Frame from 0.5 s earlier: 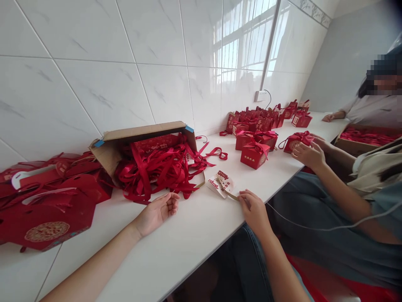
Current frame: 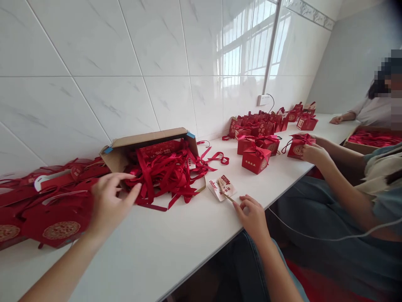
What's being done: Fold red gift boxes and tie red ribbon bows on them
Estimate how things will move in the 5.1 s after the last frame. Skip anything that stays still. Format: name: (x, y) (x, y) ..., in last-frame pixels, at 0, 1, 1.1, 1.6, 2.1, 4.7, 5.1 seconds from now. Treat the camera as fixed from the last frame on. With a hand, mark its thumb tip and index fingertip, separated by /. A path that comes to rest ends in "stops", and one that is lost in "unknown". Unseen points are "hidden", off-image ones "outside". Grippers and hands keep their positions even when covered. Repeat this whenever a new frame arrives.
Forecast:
red gift box with gold emblem: (60, 218) (77, 194) (133, 193) (191, 233) (202, 222) (205, 214) (211, 213)
left hand: (148, 186)/(146, 183) (92, 199)/outside (136, 199)/(92, 168) (182, 248)/(175, 210) (178, 222)/(183, 203) (188, 221)/(201, 220) (206, 196)/(211, 193)
right hand: (235, 203)/(239, 211) (236, 204)/(236, 210) (238, 202)/(238, 208) (207, 257)/(215, 199) (213, 230)/(214, 211) unknown

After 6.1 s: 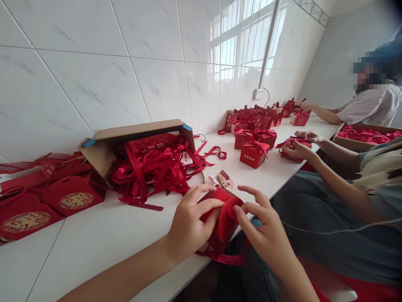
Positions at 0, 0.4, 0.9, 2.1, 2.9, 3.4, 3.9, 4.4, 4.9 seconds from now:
red gift box with gold emblem: (220, 218) (220, 220) (216, 224) (212, 222) (213, 217) (213, 217) (227, 216) (225, 216) (223, 216)
red satin ribbon: (227, 259) (227, 261) (222, 259) (212, 256) (215, 203) (224, 201) (229, 196) (230, 199) (225, 201)
left hand: (216, 205)/(225, 205) (215, 204)/(225, 203) (211, 195)/(217, 193) (207, 191)/(207, 187) (181, 174)/(176, 166) (189, 184)/(192, 181) (209, 203)/(201, 208) (206, 198)/(197, 203) (204, 205)/(192, 207)
right hand: (236, 207)/(238, 224) (231, 207)/(233, 224) (224, 198)/(216, 198) (216, 192)/(217, 201) (230, 260)/(221, 252) (234, 226)/(242, 241) (252, 189)/(251, 193) (260, 192)/(262, 200) (260, 192)/(263, 202)

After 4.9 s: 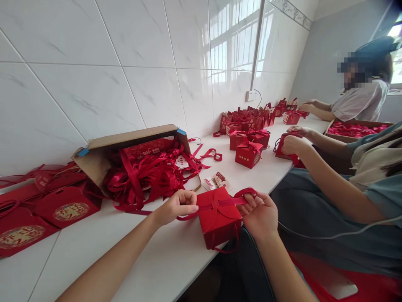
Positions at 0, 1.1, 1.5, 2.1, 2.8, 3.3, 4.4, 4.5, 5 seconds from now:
red gift box with gold emblem: (219, 217) (210, 216) stops
red satin ribbon: (220, 203) (223, 192) (221, 190) (212, 183) (204, 190) (199, 195) (196, 203) (196, 202) (196, 153)
left hand: (199, 208)/(188, 211) (191, 194)/(187, 213) (195, 205)/(201, 212) (177, 145)/(182, 146) (171, 138)/(174, 137) (174, 140)/(176, 138) (173, 135)/(179, 136) (174, 136)/(182, 139) (201, 155)/(199, 167)
right hand: (254, 192)/(257, 201) (246, 189)/(250, 195) (235, 205)/(236, 222) (245, 162)/(243, 159) (245, 145)/(246, 139) (230, 130)/(232, 123) (232, 117)/(233, 122) (227, 118)/(228, 124) (200, 148)/(192, 154)

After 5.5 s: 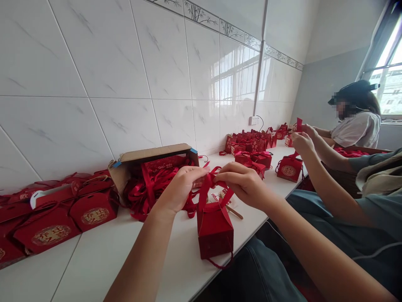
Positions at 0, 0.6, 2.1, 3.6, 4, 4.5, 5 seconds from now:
red gift box with gold emblem: (215, 231) (215, 231) (215, 231) (196, 252) (194, 247) stops
red satin ribbon: (210, 180) (210, 179) (214, 217) (199, 231) (194, 227) stops
left hand: (212, 168)/(209, 182) (204, 186)/(204, 182) (199, 214)/(185, 229) (195, 232)/(208, 232) (184, 216)/(189, 220) (185, 215)/(180, 227) (187, 215)/(183, 224)
right hand: (225, 179)/(212, 184) (229, 170)/(223, 173) (226, 208)/(244, 218) (207, 237)/(215, 238) (210, 234)/(214, 239) (219, 242)/(222, 245) (218, 248)/(219, 250)

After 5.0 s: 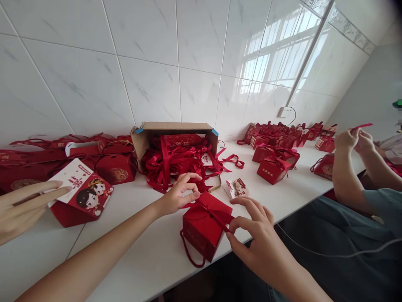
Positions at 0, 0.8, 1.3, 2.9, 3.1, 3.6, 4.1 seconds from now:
red gift box with gold emblem: (206, 226) (236, 206) (278, 177) (265, 159) stops
red satin ribbon: (208, 209) (242, 191) (282, 167) (267, 149) stops
left hand: (202, 194)/(196, 201) (199, 191)/(207, 191) (199, 191)/(206, 191) (196, 190)/(183, 176) (196, 191)/(185, 173) (194, 192)/(182, 177) (189, 194)/(183, 187)
right hand: (231, 233)/(232, 235) (234, 225)/(281, 206) (273, 190)/(279, 187) (265, 188)/(269, 182) stops

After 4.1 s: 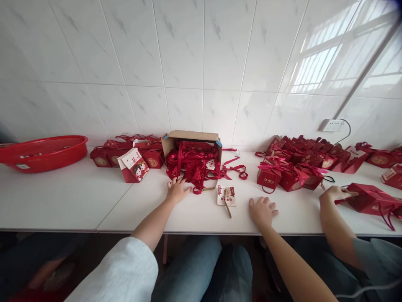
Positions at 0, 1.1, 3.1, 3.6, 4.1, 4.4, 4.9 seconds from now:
red satin ribbon: hidden (179, 197) hidden hidden (191, 220) (171, 225) (164, 228)
red gift box with gold emblem: (153, 159) (153, 159) (153, 159) (151, 157) (158, 196) (168, 214) (167, 215)
left hand: (187, 187)/(185, 181) (174, 209)/(177, 210) (134, 165)/(117, 159) (155, 159)/(151, 155) (146, 206)/(158, 193) (153, 226)/(166, 213) (165, 215)/(172, 208)

